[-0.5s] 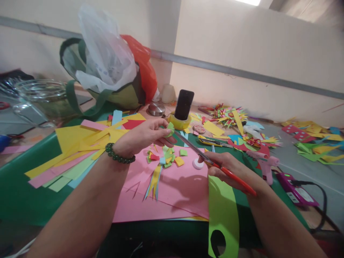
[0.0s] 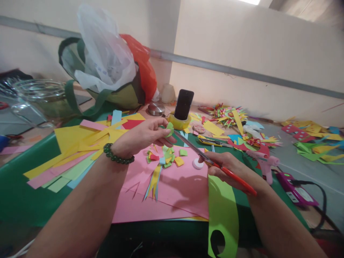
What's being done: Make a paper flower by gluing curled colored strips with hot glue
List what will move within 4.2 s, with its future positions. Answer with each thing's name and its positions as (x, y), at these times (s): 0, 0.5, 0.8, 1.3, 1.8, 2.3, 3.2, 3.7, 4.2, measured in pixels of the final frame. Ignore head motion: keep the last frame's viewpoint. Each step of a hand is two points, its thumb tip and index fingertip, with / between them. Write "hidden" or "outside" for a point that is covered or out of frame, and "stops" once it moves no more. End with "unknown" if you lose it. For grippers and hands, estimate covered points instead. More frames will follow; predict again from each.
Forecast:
left hand: (178, 130)/(169, 133) (178, 131)/(167, 133) (178, 131)/(166, 132) (174, 130)/(165, 132) (171, 133)/(164, 132) (171, 133)/(163, 133) (176, 133)/(169, 129) stops
right hand: (203, 169)/(201, 170) (202, 169)/(201, 170) (203, 170)/(201, 170) (209, 172)/(200, 168) (212, 177)/(199, 170) (213, 178)/(199, 170) (208, 168)/(198, 167) (210, 168)/(199, 168) (208, 169)/(199, 170)

